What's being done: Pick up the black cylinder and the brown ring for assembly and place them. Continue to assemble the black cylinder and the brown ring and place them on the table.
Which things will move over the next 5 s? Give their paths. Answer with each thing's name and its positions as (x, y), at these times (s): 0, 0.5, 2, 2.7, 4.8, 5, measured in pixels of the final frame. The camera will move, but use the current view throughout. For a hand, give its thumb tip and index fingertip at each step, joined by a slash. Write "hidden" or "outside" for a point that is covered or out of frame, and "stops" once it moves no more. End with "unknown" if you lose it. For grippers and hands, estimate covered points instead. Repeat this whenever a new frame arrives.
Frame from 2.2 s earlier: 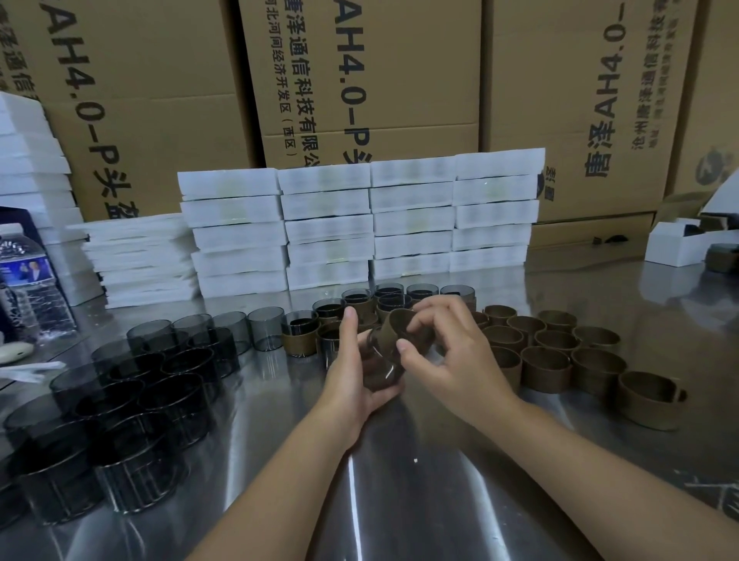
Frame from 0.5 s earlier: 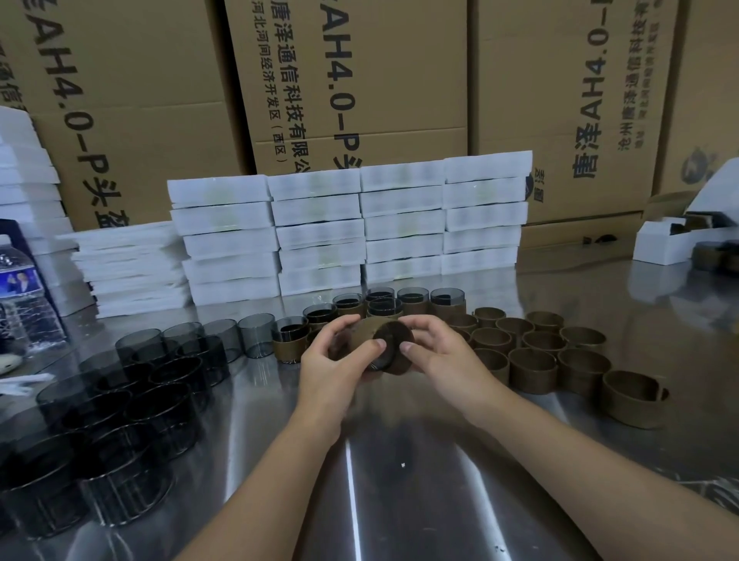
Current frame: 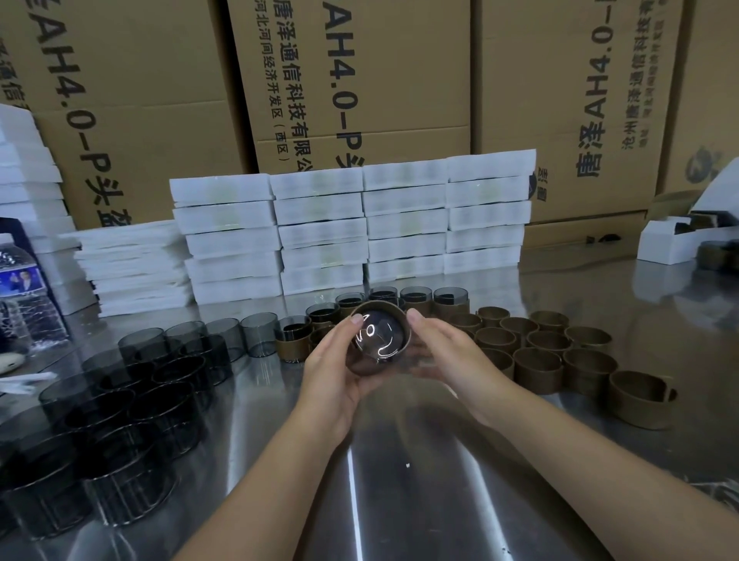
smoky black cylinder cup: (376, 339) (382, 337) (303, 332) (303, 350) (302, 359) (302, 359)
brown ring sleeve: (380, 327) (382, 345) (304, 345) (309, 361) hidden hidden
smoky black cylinder cup: hidden hidden hidden hidden (401, 304) (416, 297)
left hand: (367, 320)/(378, 319) (366, 318)/(384, 317) (283, 314)/(291, 324) (304, 366)/(288, 322) (356, 356)/(350, 312) (380, 367)/(359, 302)
right hand: (404, 311)/(391, 329) (410, 314)/(387, 348) (413, 322)/(393, 339) (406, 323)/(389, 347) (402, 327)/(402, 317) (413, 318)/(414, 305)

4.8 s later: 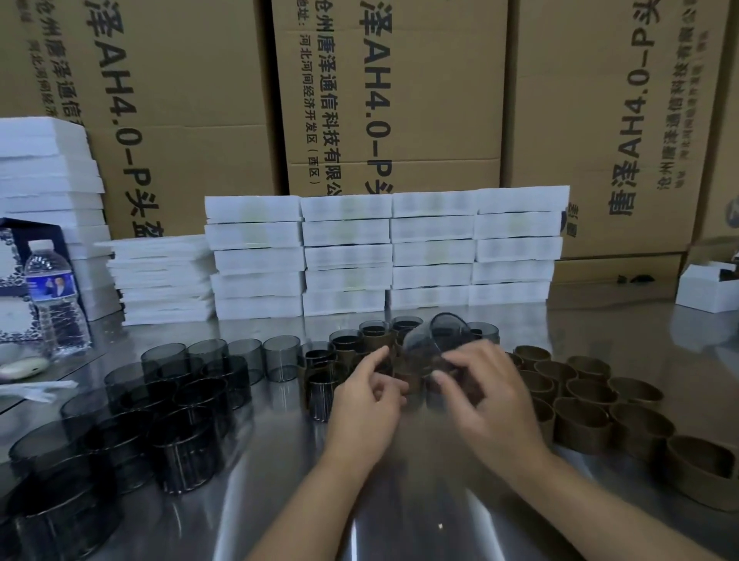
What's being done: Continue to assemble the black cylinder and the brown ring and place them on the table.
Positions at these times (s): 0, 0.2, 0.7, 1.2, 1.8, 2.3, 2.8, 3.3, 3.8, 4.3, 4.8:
smoky black cylinder cup: (436, 342) (452, 335) (409, 381) (420, 390) (434, 400) (432, 410) (432, 412) (426, 389) (421, 382) (419, 386) (423, 390)
left hand: (382, 392)/(378, 343) (408, 406)/(389, 334) (420, 420)/(414, 363) (430, 428)/(423, 364) (449, 444)/(439, 378) (445, 447)/(435, 378) (453, 459)/(439, 376) (443, 432)/(426, 362) (443, 415)/(415, 349) (428, 421)/(415, 356) (437, 433)/(422, 369)
right hand: (437, 367)/(438, 356) (448, 357)/(450, 344) (404, 407)/(403, 374) (396, 416)/(414, 345) (400, 416)/(438, 377) (413, 399)/(446, 386) (439, 364)/(445, 380) (449, 363)/(437, 362) (447, 385)/(424, 345) (418, 409)/(413, 347) (408, 409)/(415, 350)

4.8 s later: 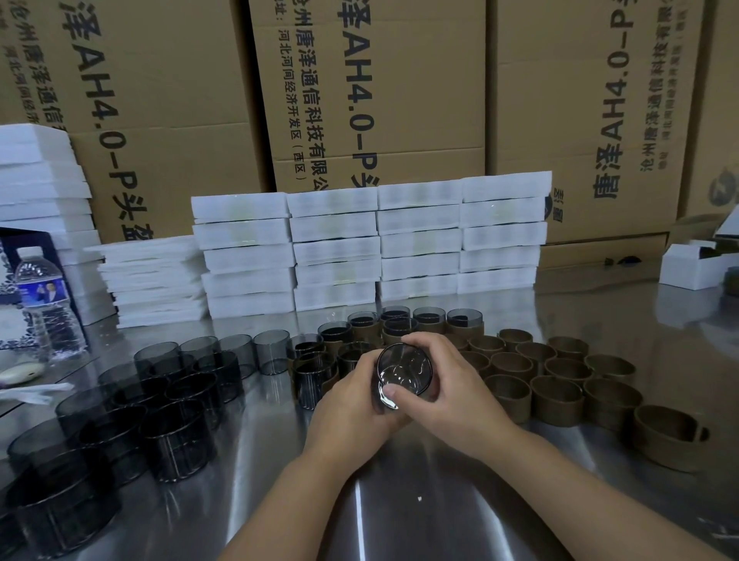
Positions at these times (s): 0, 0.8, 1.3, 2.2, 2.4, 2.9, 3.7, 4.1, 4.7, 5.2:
smoky black cylinder cup: (402, 374) (411, 393) (406, 379) (400, 361) (406, 365) (416, 367) stops
left hand: (415, 413)/(402, 354) (442, 439)/(418, 359) (436, 420)/(415, 368) (402, 359)/(393, 351) (406, 360)/(415, 354) (402, 362)/(432, 371) (423, 373)/(427, 356) (424, 372)/(430, 355) (408, 361)/(419, 365) (416, 368)/(413, 353)
right hand: (386, 391)/(393, 336) (403, 358)/(421, 368) (434, 345)/(418, 341) (411, 345)/(391, 349) (412, 344)/(400, 348) (420, 332)/(393, 349) (409, 342)/(407, 360) (422, 333)/(396, 362) (416, 329)/(397, 360) (407, 347)/(408, 359)

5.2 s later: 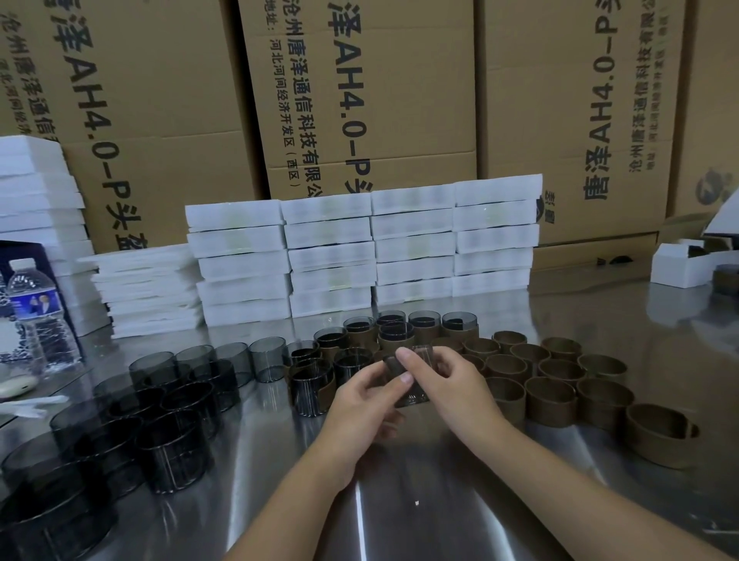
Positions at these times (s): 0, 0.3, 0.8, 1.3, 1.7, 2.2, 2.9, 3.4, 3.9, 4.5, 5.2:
smoky black cylinder cup: (410, 375) (408, 377) (413, 380) (410, 379) (409, 380) (414, 379) (389, 364) (398, 370) (407, 377) (411, 380) (404, 382)
left hand: (411, 372)/(408, 358) (408, 375)/(412, 370) (399, 374)/(418, 386) (393, 369)/(425, 383) (425, 383)/(431, 375) (414, 374)/(416, 349) (373, 349)/(400, 369) (379, 348)/(415, 377) (389, 353)/(422, 385) (394, 357)/(421, 386) (415, 378)/(396, 351)
right hand: (401, 352)/(403, 364) (400, 345)/(396, 366) (413, 341)/(394, 368) (410, 338)/(390, 361) (398, 349)/(398, 363) (411, 335)/(399, 356) (374, 387)/(392, 333) (373, 393)/(396, 333) (379, 382)/(396, 336) (401, 363)/(395, 336) (410, 342)/(385, 376)

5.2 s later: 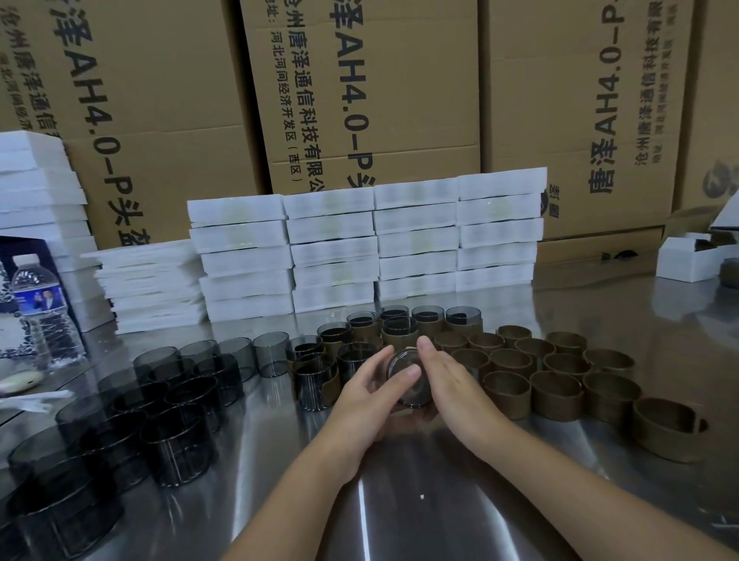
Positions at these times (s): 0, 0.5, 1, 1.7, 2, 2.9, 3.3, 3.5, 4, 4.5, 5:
smoky black cylinder cup: (409, 376) (393, 372) (376, 365) (377, 367) (374, 371) (385, 374) (389, 374) (388, 373) (379, 366) (376, 355) (374, 362)
brown ring sleeve: (471, 362) (471, 362) (454, 369) (421, 344) (405, 351) (399, 350) (404, 357) (405, 357) (400, 355) (405, 357) (404, 362)
left hand: (419, 371)/(400, 345) (395, 358)/(399, 363) (375, 349)/(375, 357) (373, 341)/(371, 343) (352, 334)/(382, 346) (387, 349)/(391, 350) (400, 355)/(389, 349) (415, 359)/(387, 344) (392, 364)/(377, 342) (416, 379)/(385, 342) (411, 378)/(389, 345)
right hand: (415, 335)/(389, 370) (438, 353)/(443, 330) (436, 380)/(438, 368) (417, 352)/(409, 322) (405, 360)/(396, 324) (401, 350)/(405, 316) (419, 348)/(420, 349) (422, 350)/(424, 352) (404, 354)/(404, 345) (412, 356)/(408, 331) (411, 359)/(405, 343)

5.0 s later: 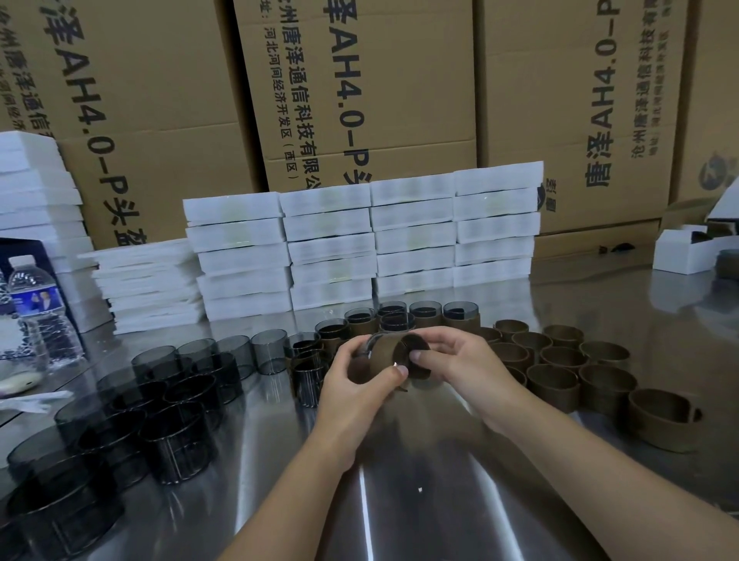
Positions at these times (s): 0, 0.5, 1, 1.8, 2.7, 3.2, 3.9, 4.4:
smoky black cylinder cup: (371, 357) (385, 372) (404, 375) (410, 367) (400, 363) (404, 360) (396, 354) (411, 363)
brown ring sleeve: (400, 356) (398, 367) (407, 354) (411, 354) (397, 371) (401, 368) (402, 363) (407, 376)
left hand: (408, 373)/(386, 340) (394, 371)/(400, 353) (394, 351)/(421, 356) (392, 353)/(418, 353) (380, 350)/(395, 353) (383, 344)/(402, 351) (376, 355)/(401, 362) (437, 401)/(453, 412)
right hand: (408, 354)/(402, 338) (408, 362)/(397, 358) (415, 320)/(395, 360) (417, 322)/(390, 353) (422, 357)/(404, 361) (426, 356)/(423, 364) (418, 350)/(410, 334) (416, 373)/(405, 343)

